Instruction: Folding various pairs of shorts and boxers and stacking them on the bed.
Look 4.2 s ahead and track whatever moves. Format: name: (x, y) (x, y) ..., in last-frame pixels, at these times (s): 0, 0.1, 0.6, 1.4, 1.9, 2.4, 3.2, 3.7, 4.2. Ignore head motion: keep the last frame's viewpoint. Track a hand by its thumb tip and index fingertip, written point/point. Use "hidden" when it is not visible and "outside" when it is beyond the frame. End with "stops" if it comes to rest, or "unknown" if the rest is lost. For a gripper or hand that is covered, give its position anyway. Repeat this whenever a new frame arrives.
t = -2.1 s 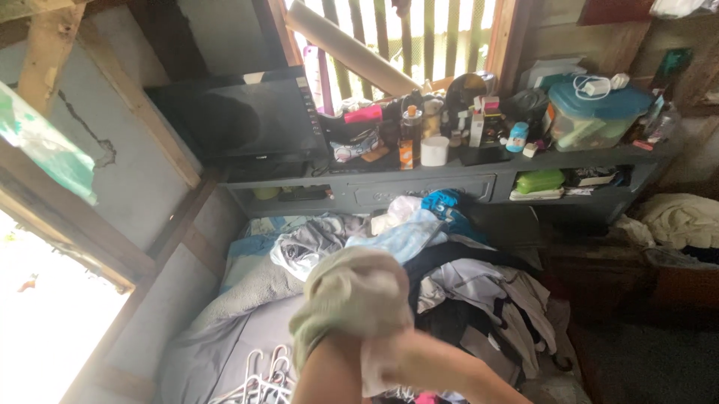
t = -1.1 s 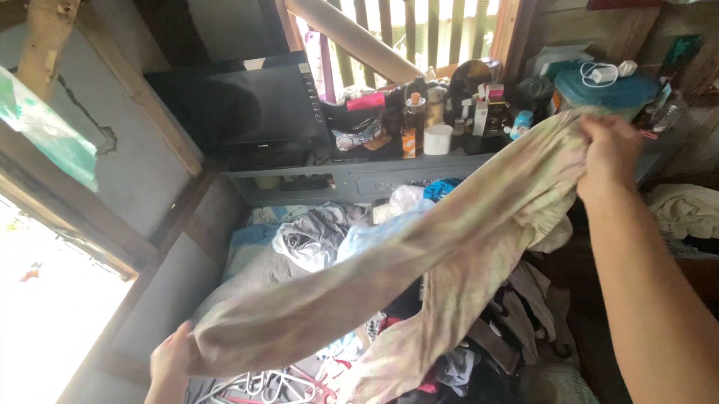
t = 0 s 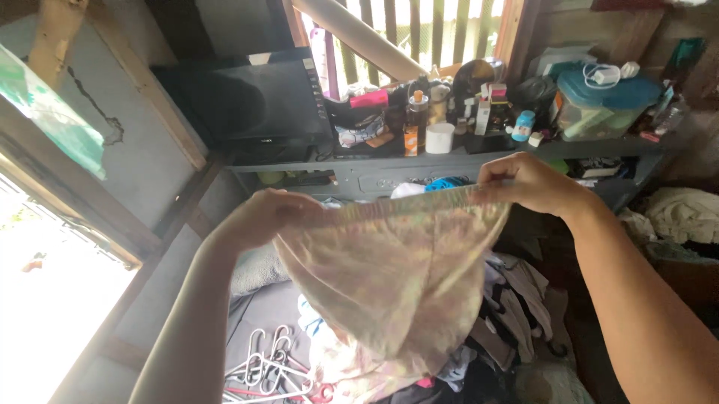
pastel tie-dye pants: (393, 286) (393, 290) (391, 287) (417, 282) (462, 249) (453, 250) (391, 210) (415, 214) (363, 277)
left hand: (304, 211)/(315, 211) (302, 220)/(312, 215) (305, 234)/(304, 233) (379, 204)/(396, 187) (488, 341)/(476, 317) (399, 296)/(410, 294) (292, 232)/(277, 232) (295, 257)/(296, 251) (292, 268)/(322, 264)
right hand: (475, 201)/(486, 203) (480, 198)/(493, 201) (497, 199)/(505, 195) (431, 196)/(440, 175) (480, 119)/(499, 100) (519, 97)/(530, 106) (543, 80)/(561, 48) (513, 89)/(497, 88) (407, 235)/(388, 241)

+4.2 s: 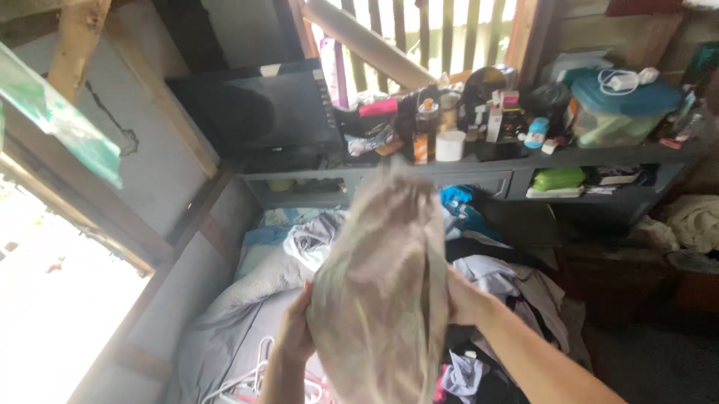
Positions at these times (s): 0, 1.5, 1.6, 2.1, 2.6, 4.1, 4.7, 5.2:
pastel tie-dye pants: (380, 292) (391, 245) (390, 238) (396, 224) (397, 215) (437, 331) (445, 318) (445, 334)
left hand: (309, 281)/(338, 278) (308, 187)/(296, 171) (317, 190)/(309, 163) (315, 177)/(307, 149) (297, 161)/(294, 155) (398, 293)/(383, 289) (409, 307)/(389, 295) outside
right hand: (426, 250)/(405, 255) (456, 171)/(464, 149) (470, 156)/(472, 131) (468, 149)/(467, 134) (496, 141)/(496, 137) (439, 283)/(456, 270) (490, 297)/(510, 303) (497, 348)/(506, 344)

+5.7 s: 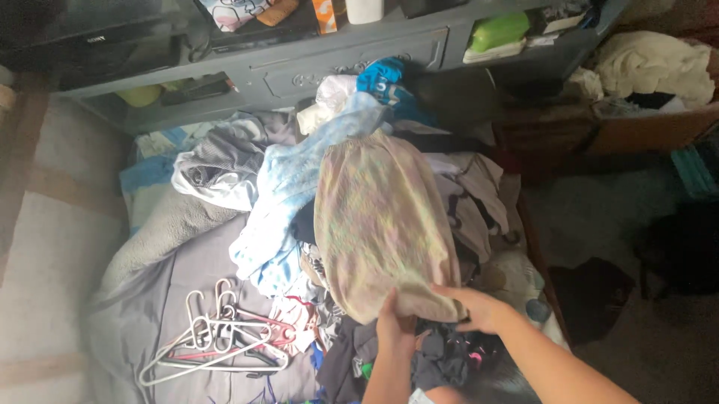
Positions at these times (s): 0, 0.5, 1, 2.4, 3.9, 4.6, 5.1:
pastel tie-dye pants: (382, 230) (372, 244) (394, 264) (374, 267) (358, 217) (355, 330) outside
left hand: (393, 291)/(401, 285) (406, 376)/(390, 346) (369, 269)/(372, 247) (313, 240)/(329, 231) (313, 243)/(301, 240) (297, 361)/(303, 336) outside
right hand: (438, 288)/(437, 290) (405, 201)/(397, 207) (445, 208)/(420, 199) (412, 177)/(409, 175) (418, 214)/(432, 214) (421, 288)/(404, 265) outside

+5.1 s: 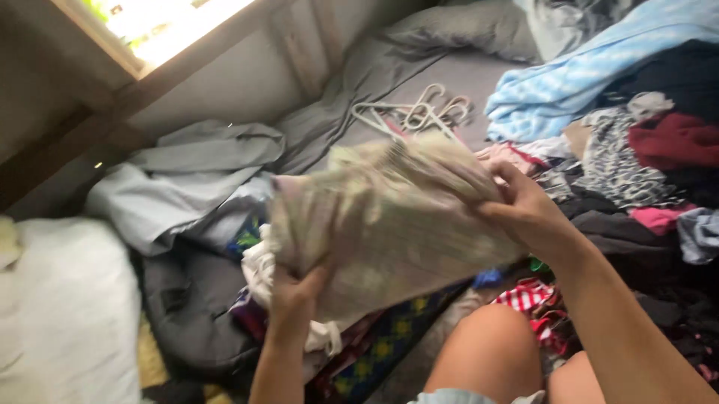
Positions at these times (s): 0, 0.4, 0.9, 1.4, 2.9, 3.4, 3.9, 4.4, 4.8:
pastel tie-dye pants: (393, 224) (314, 298) (317, 299) (333, 271) hidden hidden (600, 251) stops
red and white striped shorts: (534, 309) (534, 309) (534, 309) (534, 309) hidden (573, 317) outside (696, 268) (695, 272)
black garment: (663, 331) (663, 331) (663, 331) (663, 331) (717, 251) outside outside stops
green and orange patterned garment: (559, 316) (559, 316) (559, 316) (559, 316) (603, 325) (651, 348) (651, 348) (651, 348) hidden
left hand: (328, 261)/(318, 238) (281, 338)/(230, 337) (325, 279)/(299, 251) (347, 266)/(334, 232) (563, 341)/(542, 291) (593, 248)/(595, 256) outside (660, 332)/(683, 338) (628, 231)/(613, 238)
right hand: (478, 209)/(474, 180) (369, 271)/(369, 247) (323, 301)/(326, 266) (392, 299)/(392, 267) (682, 285)/outside (659, 307)/(638, 319) outside outside/(707, 257) (685, 296)/(693, 268)

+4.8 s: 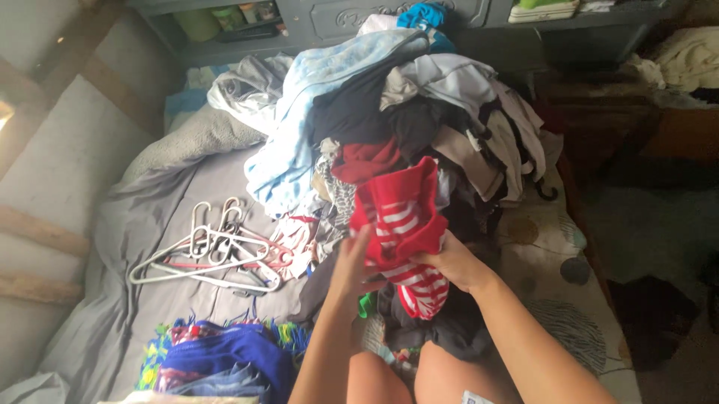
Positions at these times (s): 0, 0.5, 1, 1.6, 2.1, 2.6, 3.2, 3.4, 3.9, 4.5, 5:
red and white striped shorts: (402, 236) (402, 227) (432, 237) (446, 232) (422, 246) (421, 311) (423, 239) (411, 228) (397, 229) (392, 248) (410, 240)
left hand: (356, 232)/(363, 237) (366, 223)/(370, 214) (447, 222)/(437, 209) (451, 210)/(463, 215) (356, 234)/(341, 209) (413, 268)/(422, 259) (325, 187)/(358, 190) (364, 174)/(393, 179) (346, 173)/(355, 184) (329, 166)/(342, 174) (395, 202)/(391, 206)
right hand: (411, 255)/(406, 229) (466, 227)/(471, 211) (421, 228)/(412, 215) (443, 231)/(430, 219) (427, 226)/(412, 221) (439, 276)/(425, 272) (541, 234)/(544, 248) (467, 250)/(466, 260) (464, 248)/(458, 244) (464, 161)/(449, 161) (437, 193)/(429, 197)

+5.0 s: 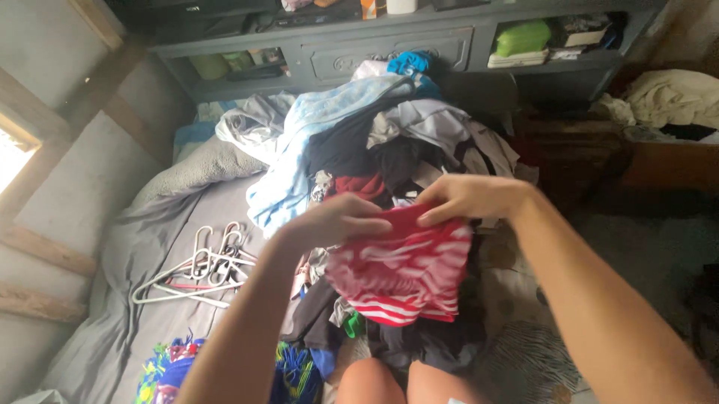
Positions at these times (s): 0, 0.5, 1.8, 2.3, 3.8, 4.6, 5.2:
red and white striped shorts: (399, 267) (400, 273) (414, 267) (398, 244) (407, 241) (316, 337) outside
left hand: (385, 232)/(383, 235) (369, 248)/(393, 229) (339, 237)/(324, 250) (341, 246)/(319, 234) (327, 203)/(316, 197) (282, 318)/(290, 297) outside
right hand: (422, 224)/(416, 227) (399, 194)/(424, 188) (477, 193)/(482, 192) (486, 177)/(484, 168) (449, 161)/(458, 151) (307, 288)/(275, 231) (206, 385)/(192, 358)

